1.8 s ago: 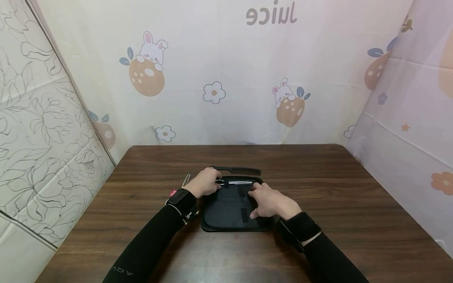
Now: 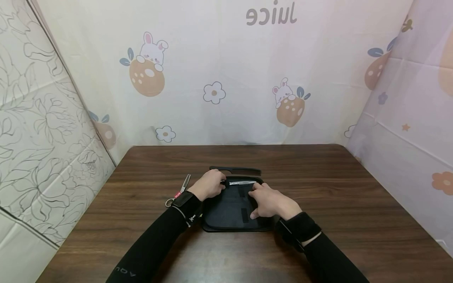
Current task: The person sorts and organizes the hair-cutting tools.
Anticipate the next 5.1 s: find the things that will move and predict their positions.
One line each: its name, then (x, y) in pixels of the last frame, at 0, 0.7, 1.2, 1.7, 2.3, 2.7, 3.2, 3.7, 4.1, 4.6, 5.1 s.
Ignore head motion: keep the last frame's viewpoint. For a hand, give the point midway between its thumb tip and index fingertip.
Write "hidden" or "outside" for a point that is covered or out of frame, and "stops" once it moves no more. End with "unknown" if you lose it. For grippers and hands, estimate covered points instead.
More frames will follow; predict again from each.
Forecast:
silver thinning shears: (181, 190) (181, 190) (181, 190) (181, 190) (181, 190) (181, 190) (183, 190) (183, 191) (185, 190) (188, 187) (193, 183)
left hand: (232, 185) (229, 186) (225, 187) (218, 185) (201, 189) (192, 196) (188, 208) (184, 210) (186, 206) (190, 200) (195, 196)

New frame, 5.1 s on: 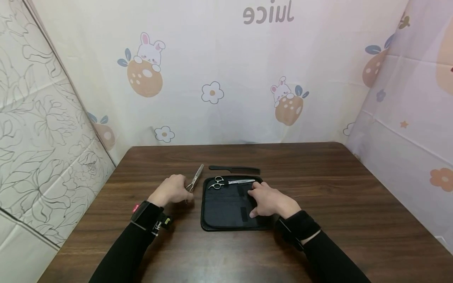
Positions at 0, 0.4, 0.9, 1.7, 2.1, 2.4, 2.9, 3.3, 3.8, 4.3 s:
silver thinning shears: (193, 182) (198, 179) (207, 176) (221, 172) (225, 171) (226, 169) (232, 168) (234, 167) (237, 169) (238, 169)
left hand: (195, 195) (201, 193) (210, 190) (225, 186) (230, 185) (232, 184) (237, 184) (239, 185) (242, 186) (244, 186)
right hand: (256, 206) (256, 205) (256, 206) (256, 202) (254, 197) (248, 189) (244, 171) (247, 163) stops

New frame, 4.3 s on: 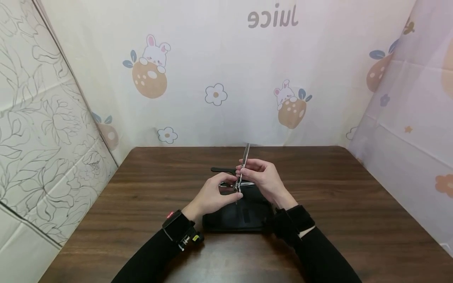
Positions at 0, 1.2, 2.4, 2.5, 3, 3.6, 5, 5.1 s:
left hand: (247, 188) (246, 190) (232, 196) (231, 198) (230, 202) (229, 203) unknown
right hand: (248, 166) (246, 170) (249, 171) (249, 171) (251, 173) (251, 175) (256, 180) (255, 180)

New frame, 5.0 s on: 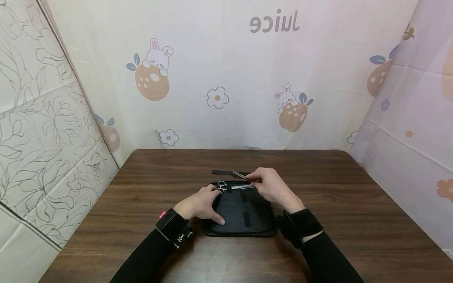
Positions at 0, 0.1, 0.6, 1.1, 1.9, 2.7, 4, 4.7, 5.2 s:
silver thinning shears: (248, 180) (248, 180) (250, 183) (251, 185) (253, 188) (255, 190) (262, 193) stops
right hand: (257, 182) (257, 183) (257, 184) (260, 187) (263, 191) (266, 191) (272, 194) stops

